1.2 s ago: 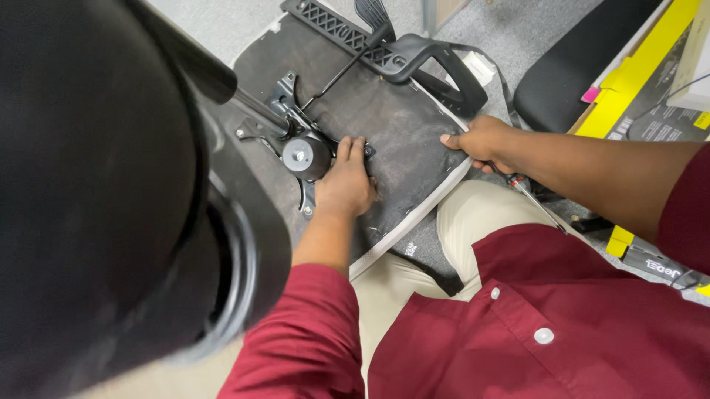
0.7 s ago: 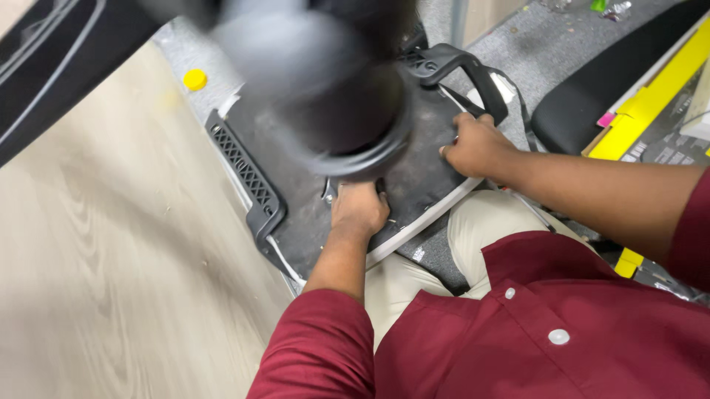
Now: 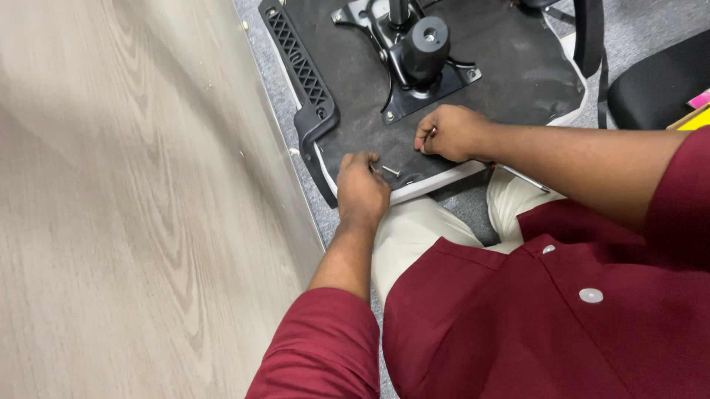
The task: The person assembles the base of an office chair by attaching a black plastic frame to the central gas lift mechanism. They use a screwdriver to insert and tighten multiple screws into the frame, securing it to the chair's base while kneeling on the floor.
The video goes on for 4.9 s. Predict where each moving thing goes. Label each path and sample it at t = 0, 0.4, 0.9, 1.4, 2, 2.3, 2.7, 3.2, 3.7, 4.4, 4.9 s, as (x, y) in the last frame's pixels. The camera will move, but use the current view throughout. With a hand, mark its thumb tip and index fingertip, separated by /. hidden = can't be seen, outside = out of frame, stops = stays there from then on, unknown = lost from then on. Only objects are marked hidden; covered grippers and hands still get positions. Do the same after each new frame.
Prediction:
red and black screwdriver: (499, 167) (464, 155) (423, 140) (458, 177) (459, 176) (460, 175) (468, 169) (500, 142) (523, 128) (523, 129) hidden
silver screw: hidden (397, 171) (402, 151) (413, 141) (412, 140) (414, 140) (420, 136) (466, 88) (494, 75) (461, 85) (455, 80)
silver screw: (390, 171) (390, 171) (379, 186) (407, 146) (407, 145) (408, 145) (414, 150) (384, 135) stops
left hand: (373, 172)/(375, 158) (362, 179)/(369, 162) (378, 188)/(381, 177) (407, 151)/(406, 142) (407, 147)/(409, 140) (408, 147)/(410, 141) (416, 140)/(416, 144) (442, 114)/(443, 121) (443, 110)/(433, 70) (451, 97)/(444, 63) (454, 67)/(433, 53)
right hand: (426, 151)/(422, 149) (403, 185)/(397, 164) (410, 157)/(415, 154) (416, 134)/(414, 143) (415, 132)/(414, 142) (418, 133)/(416, 141) (426, 135)/(419, 132) (472, 87)/(468, 88) (505, 67)/(500, 68) (466, 86)/(465, 82) (457, 84)/(460, 77)

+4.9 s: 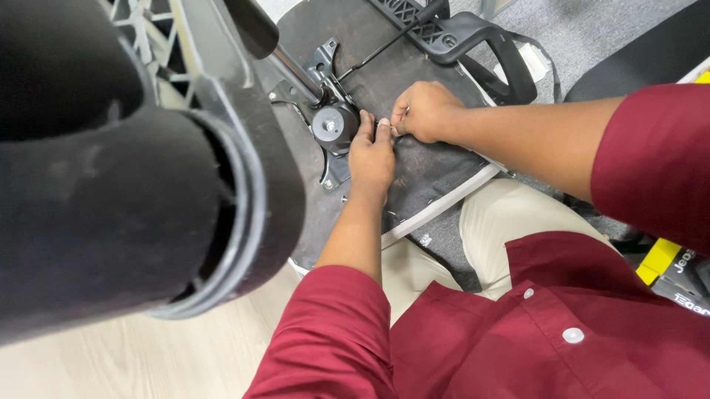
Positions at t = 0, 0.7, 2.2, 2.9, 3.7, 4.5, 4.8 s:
red and black screwdriver: hidden hidden (392, 86) (376, 96) (379, 91) stops
left hand: (385, 122)/(364, 111) (383, 132)/(360, 109) (386, 146)/(390, 134) (396, 112)/(383, 110) (395, 110)/(382, 107) (396, 100)/(375, 89) (397, 104)/(370, 80)
right hand: (396, 133)/(398, 125) (394, 131)/(398, 121) (383, 78)/(377, 44) (374, 109)/(357, 74) (372, 98)/(360, 78) (373, 94)/(379, 58) (373, 99)/(365, 69)

